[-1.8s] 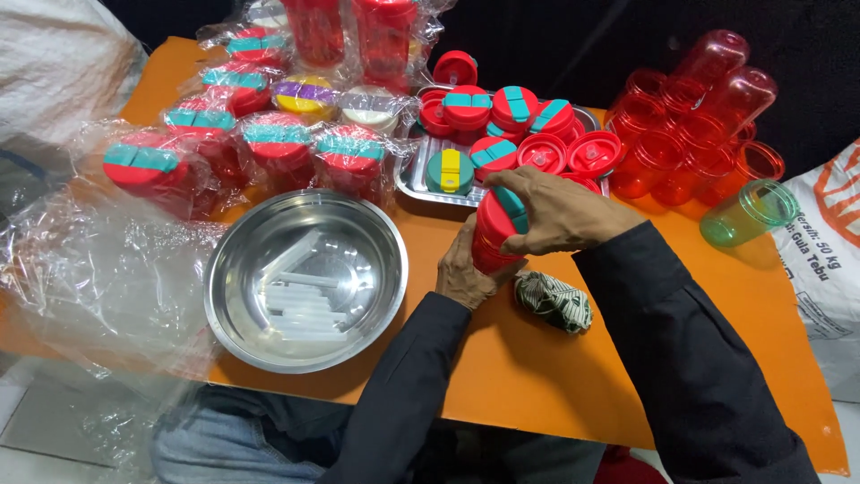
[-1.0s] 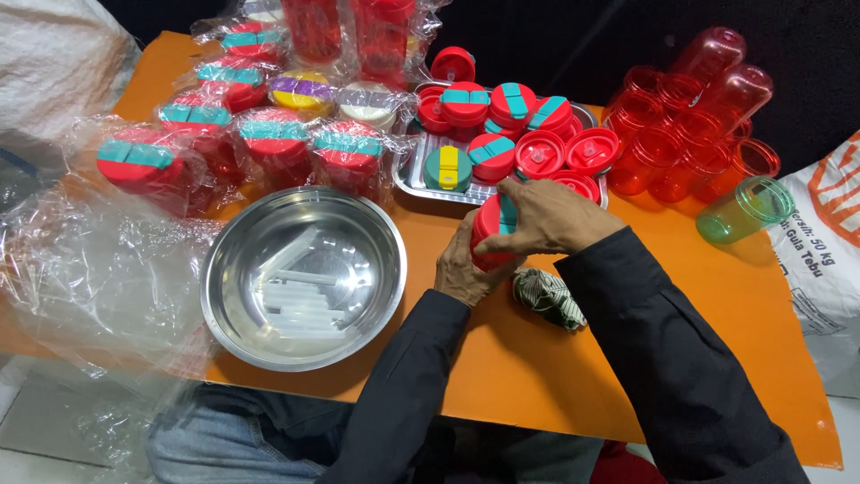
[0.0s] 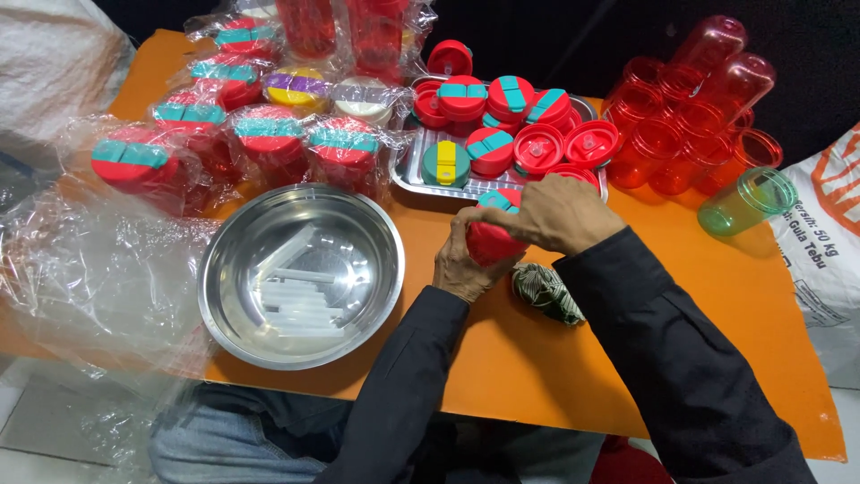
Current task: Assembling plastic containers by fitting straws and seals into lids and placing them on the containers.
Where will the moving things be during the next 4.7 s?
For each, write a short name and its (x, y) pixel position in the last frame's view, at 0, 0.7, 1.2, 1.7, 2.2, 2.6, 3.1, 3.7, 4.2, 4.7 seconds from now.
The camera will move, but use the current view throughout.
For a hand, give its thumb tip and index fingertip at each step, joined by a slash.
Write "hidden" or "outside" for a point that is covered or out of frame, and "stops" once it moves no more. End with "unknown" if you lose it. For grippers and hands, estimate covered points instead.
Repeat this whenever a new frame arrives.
left hand: (524, 249)/(477, 212) (527, 255)/(475, 213) (527, 255)/(475, 212) (529, 264)/(473, 213) (521, 261)/(474, 213) (523, 267)/(472, 211) (513, 262)/(471, 213) (504, 254)/(473, 215) (522, 245)/(481, 209) (506, 253)/(482, 212)
right hand: (477, 222)/(540, 221) (473, 226)/(527, 223) (505, 261)/(489, 176) (510, 286)/(483, 166) (498, 271)/(497, 174) (490, 280)/(509, 165) (500, 264)/(528, 179) (495, 262)/(541, 185) (551, 267)/(555, 245) (506, 283)/(523, 251)

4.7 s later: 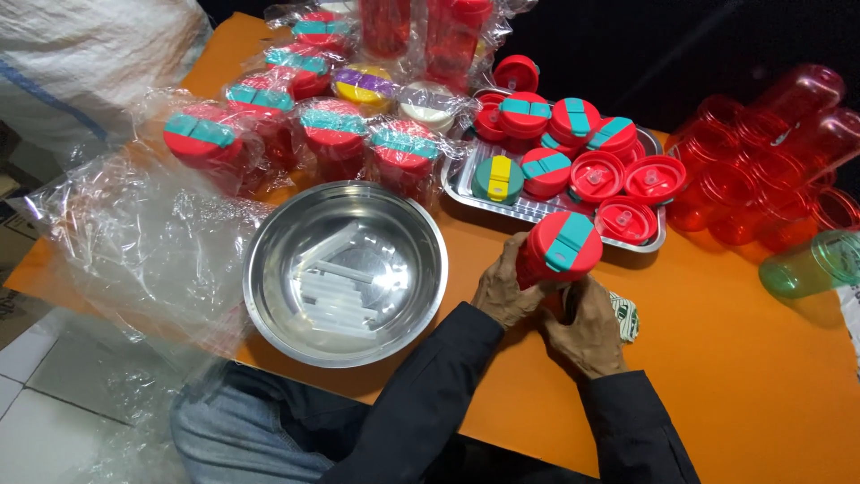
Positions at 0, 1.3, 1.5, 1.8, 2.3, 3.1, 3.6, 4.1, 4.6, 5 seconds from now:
red tumbler with red and teal lid: (556, 251) (578, 249) stops
clear plastic bag: hidden hidden hidden hidden (152, 241) (141, 256) outside outside (293, 272) (389, 280)
left hand: (552, 277)/(532, 231) (506, 371)/(508, 358) (438, 384)/(444, 394) (215, 375)/(210, 362) (196, 289)/(190, 275) (100, 319)/(104, 298) outside/(17, 315) (59, 327)/(46, 291) (319, 325)/(348, 293) (265, 351)/(336, 286)
right hand: (542, 306)/(564, 277) (532, 324)/(541, 328) (479, 366)/(478, 355) (308, 434)/(311, 409) (231, 368)/(214, 317) (215, 368)/(217, 326) (211, 377)/(219, 318) (207, 414)/(188, 381) (457, 321)/(429, 291) (480, 309)/(481, 304)

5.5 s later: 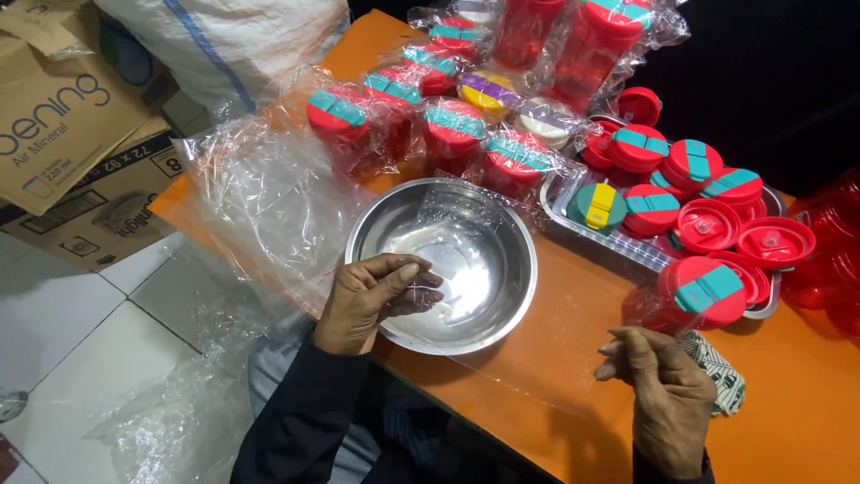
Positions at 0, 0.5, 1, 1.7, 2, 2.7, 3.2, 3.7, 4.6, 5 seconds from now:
clear plastic bag: (524, 309) (533, 331) (561, 382) (551, 414) (569, 383) (583, 390) (606, 376) (591, 359) (606, 400) (607, 397)
left hand: (417, 270)/(428, 263) (423, 273)/(427, 265) (451, 347)/(462, 300) (581, 344)/(574, 349) (543, 304)/(547, 307) (561, 311)/(535, 269) (595, 401)/(622, 340) (559, 323)/(565, 296) (609, 377)/(593, 372) (600, 374)/(581, 361)
right hand: (630, 337)/(619, 331) (648, 335)/(642, 339) (701, 348)/(691, 346) (597, 379)/(587, 361) (625, 358)/(616, 340) (646, 365)/(637, 366) (672, 336)/(652, 349) (666, 364)/(658, 352) (655, 354)/(639, 373) (692, 314)/(728, 272)

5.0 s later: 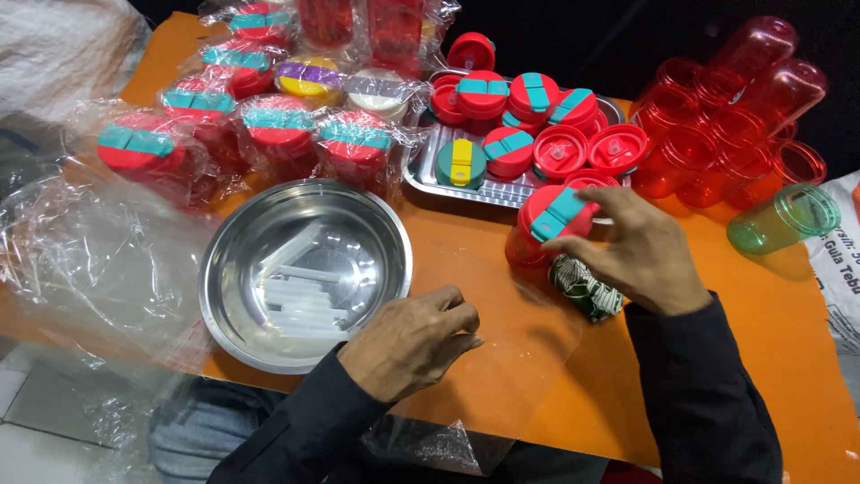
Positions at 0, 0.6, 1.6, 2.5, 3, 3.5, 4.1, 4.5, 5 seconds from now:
red tumbler with red and teal lid: (550, 226) (579, 205) (529, 241) (490, 253) (474, 254) (479, 249) (483, 250) (464, 276) (478, 294)
clear plastic bag: (481, 363) (469, 340) (487, 327) (485, 328) (488, 326) (484, 306) (491, 281) (474, 303) (482, 309)
left hand: (479, 338)/(460, 332) (477, 295)/(466, 293) (525, 316)/(445, 220) (510, 306)/(415, 194) (516, 286)/(412, 205) (500, 298)/(440, 187) (491, 321)/(453, 212) (492, 303)/(445, 206) (500, 322)/(465, 238)
right hand: (551, 248)/(570, 200) (553, 222)/(600, 153) (512, 251)/(534, 176) (479, 280)/(492, 175) (472, 283)/(486, 190) (471, 277)/(484, 173) (478, 263)/(490, 174) (474, 274)/(475, 206) (516, 243)/(516, 224)

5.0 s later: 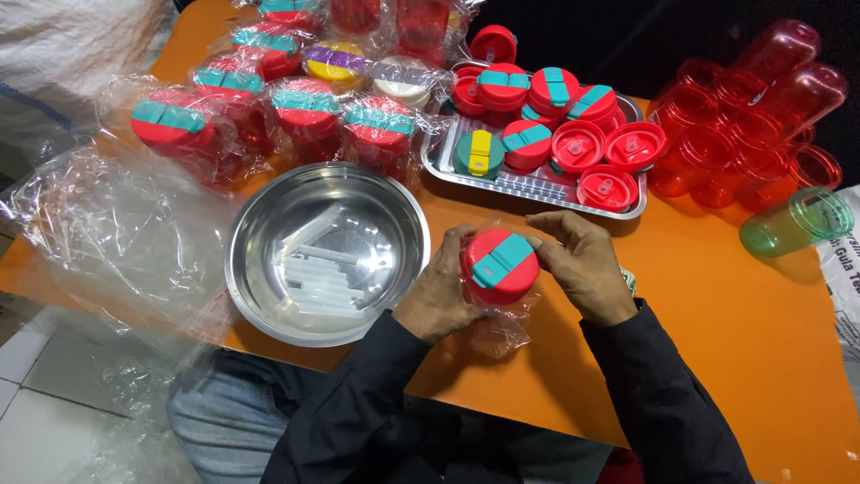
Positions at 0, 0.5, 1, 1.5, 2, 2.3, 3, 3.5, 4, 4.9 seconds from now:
red tumbler with red and teal lid: (497, 278) (497, 285) (493, 308) (493, 308) (493, 308) (481, 316) (493, 297) (499, 303) (539, 286) (539, 286)
clear plastic bag: (494, 298) (492, 299) (506, 286) (504, 281) (502, 294) (498, 294) (507, 288) (510, 291) (518, 287) (535, 282)
left hand: (512, 311)/(481, 228) (500, 290)/(473, 234) (472, 245)/(484, 235) (481, 225)/(483, 222) (480, 230)/(479, 233) (492, 263)/(459, 239) (501, 394)/(498, 354) (490, 385)/(478, 380) (474, 345)/(471, 328) (504, 258)/(493, 264)
right hand: (530, 236)/(530, 217) (536, 250)/(527, 219) (562, 241)/(553, 222) (536, 258)/(527, 263) (525, 368)/(494, 303) (507, 334)/(474, 287) (501, 330)/(505, 255) (512, 350)/(513, 281) (538, 296)/(521, 288) (635, 282)/(608, 291)

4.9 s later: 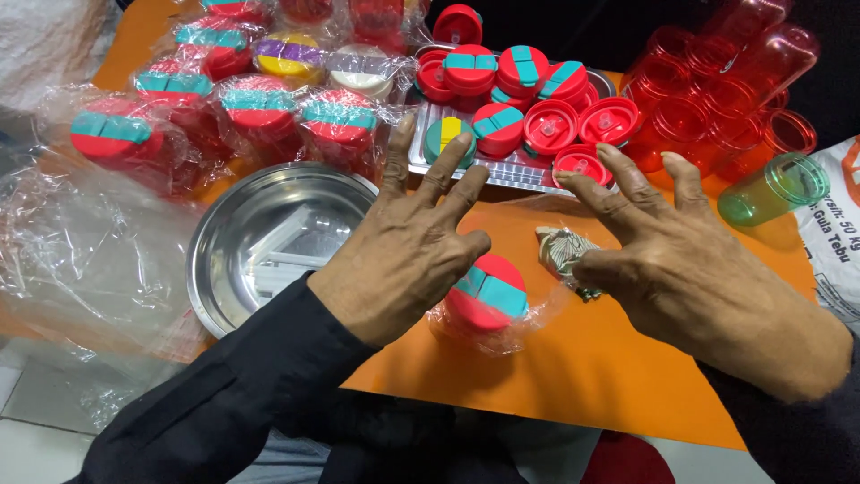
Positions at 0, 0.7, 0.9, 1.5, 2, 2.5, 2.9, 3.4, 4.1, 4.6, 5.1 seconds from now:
clear plastic bag: (504, 272) (503, 254) (503, 251) (501, 251) (501, 249) (495, 254) (495, 259) (497, 271) (499, 281) (490, 275) (492, 281)
left hand: (471, 250)/(460, 256) (425, 233)/(432, 247) (452, 230)/(429, 247) (463, 266)/(439, 139) (498, 300)/(454, 193) (493, 283)/(468, 204) (485, 272)/(463, 211) (473, 271)/(470, 240) (480, 278)/(464, 289) (471, 274)/(416, 226) (461, 287)/(418, 237)
right hand: (607, 264)/(581, 275) (599, 248)/(591, 244) (608, 232)/(601, 237) (655, 236)/(665, 156) (511, 313)/(570, 173) (509, 287)/(543, 192) (513, 275)/(536, 202) (530, 272)/(527, 268) (539, 274)/(538, 287) (544, 275)/(570, 245) (544, 288)/(551, 247)

